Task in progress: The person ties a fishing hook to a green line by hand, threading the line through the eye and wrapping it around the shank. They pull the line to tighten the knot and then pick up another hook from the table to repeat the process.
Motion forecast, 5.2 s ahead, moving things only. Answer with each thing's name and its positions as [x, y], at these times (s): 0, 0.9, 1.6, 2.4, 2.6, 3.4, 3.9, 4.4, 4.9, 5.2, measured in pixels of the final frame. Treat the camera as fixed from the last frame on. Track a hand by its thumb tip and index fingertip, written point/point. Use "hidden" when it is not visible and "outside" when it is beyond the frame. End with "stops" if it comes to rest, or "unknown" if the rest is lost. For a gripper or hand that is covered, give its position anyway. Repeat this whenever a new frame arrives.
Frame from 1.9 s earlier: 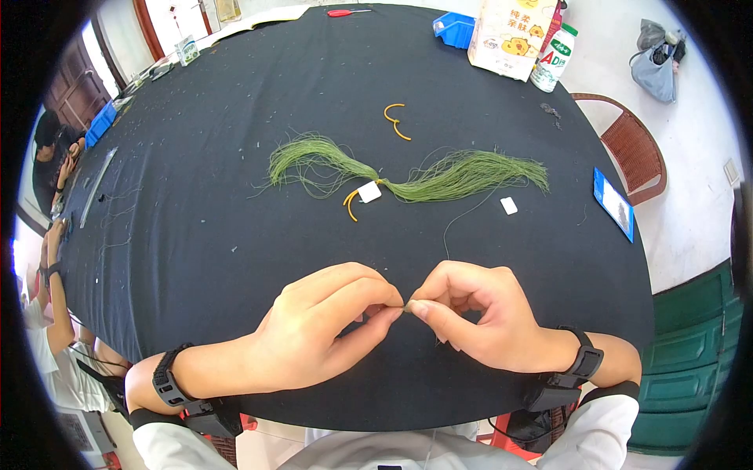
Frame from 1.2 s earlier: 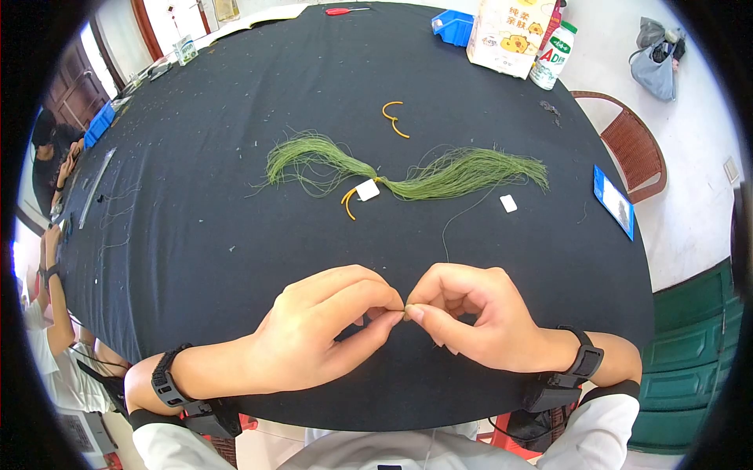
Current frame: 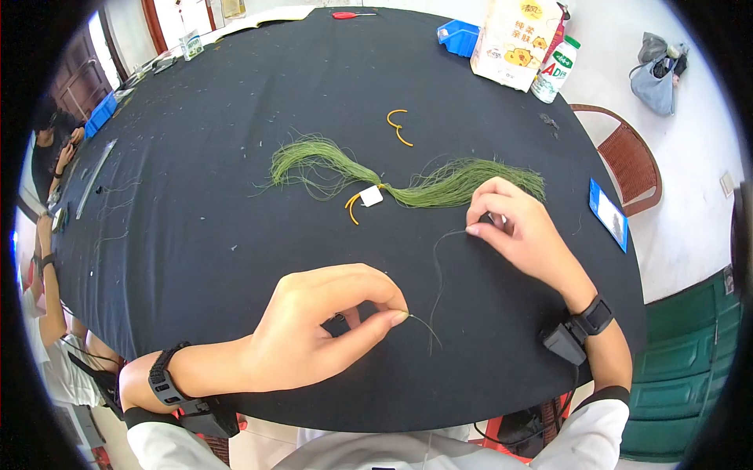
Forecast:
single green fishing line: [439, 288] [450, 320] [431, 295] [423, 328] [427, 333] [413, 328] [414, 305] [428, 309] [413, 302] [410, 302]
small metal fishing hook: hidden hidden hidden [417, 322] [416, 324] [413, 326] [405, 303] [414, 313] [407, 299] [406, 296]
left hand: [387, 320]/[395, 311] [388, 309]/[393, 302] [379, 299]/[381, 292] [401, 321]/[406, 319] [403, 320]/[406, 322] [402, 327]/[406, 331] [389, 310]/[395, 303] [388, 320]/[395, 311] [395, 306]/[398, 297] [392, 301]/[395, 293]
right hand: [475, 234]/[478, 224] [455, 283]/[453, 273] [485, 237]/[480, 233] [449, 330]/[446, 318] [447, 333]/[441, 319] [448, 337]/[434, 324] [447, 307]/[432, 298] [452, 309]/[455, 302] [432, 310]/[428, 307] [421, 323]/[423, 318]

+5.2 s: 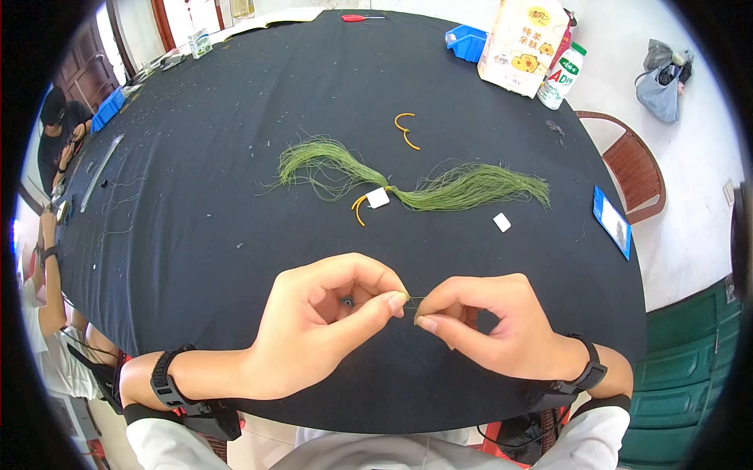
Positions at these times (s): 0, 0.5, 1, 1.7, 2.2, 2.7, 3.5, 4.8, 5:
single green fishing line: [414, 303] [424, 311] [429, 313] [427, 311] [426, 318] [417, 328] [426, 326] [432, 312] [428, 316]
small metal fishing hook: [411, 297] [413, 304] [415, 308] [421, 326] [425, 335] [418, 323] [427, 343] [432, 336] [430, 332]
left hand: [396, 302]/[400, 294] [385, 311]/[397, 296] [388, 312]/[402, 301] [399, 328]/[409, 318] [400, 333]/[411, 324] [393, 331]/[402, 317] [397, 338]/[406, 330] [400, 337]/[410, 329] [398, 333]/[411, 325]
right hand: [425, 324]/[426, 319] [426, 347]/[431, 331] [431, 350]/[437, 336] [451, 319]/[453, 300] [439, 310]/[443, 291] [421, 343]/[415, 334] [442, 317]/[436, 303] [447, 309]/[441, 295] [441, 311]/[431, 301]

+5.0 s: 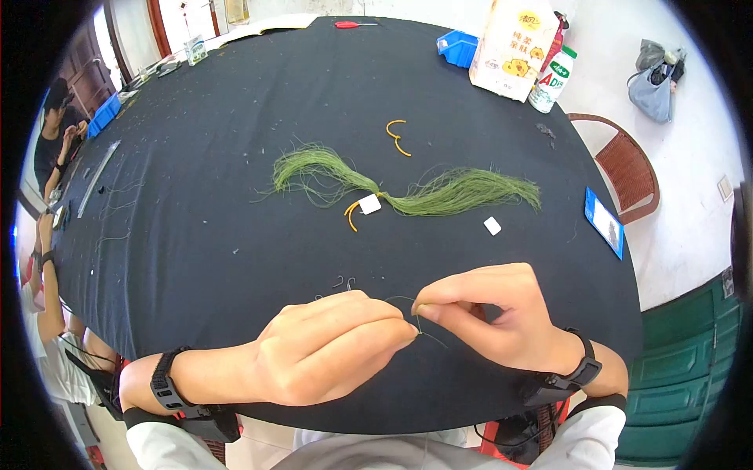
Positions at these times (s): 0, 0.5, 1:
right hand: [430, 312]/[420, 302] [418, 352]/[414, 345] [438, 320]/[436, 305]

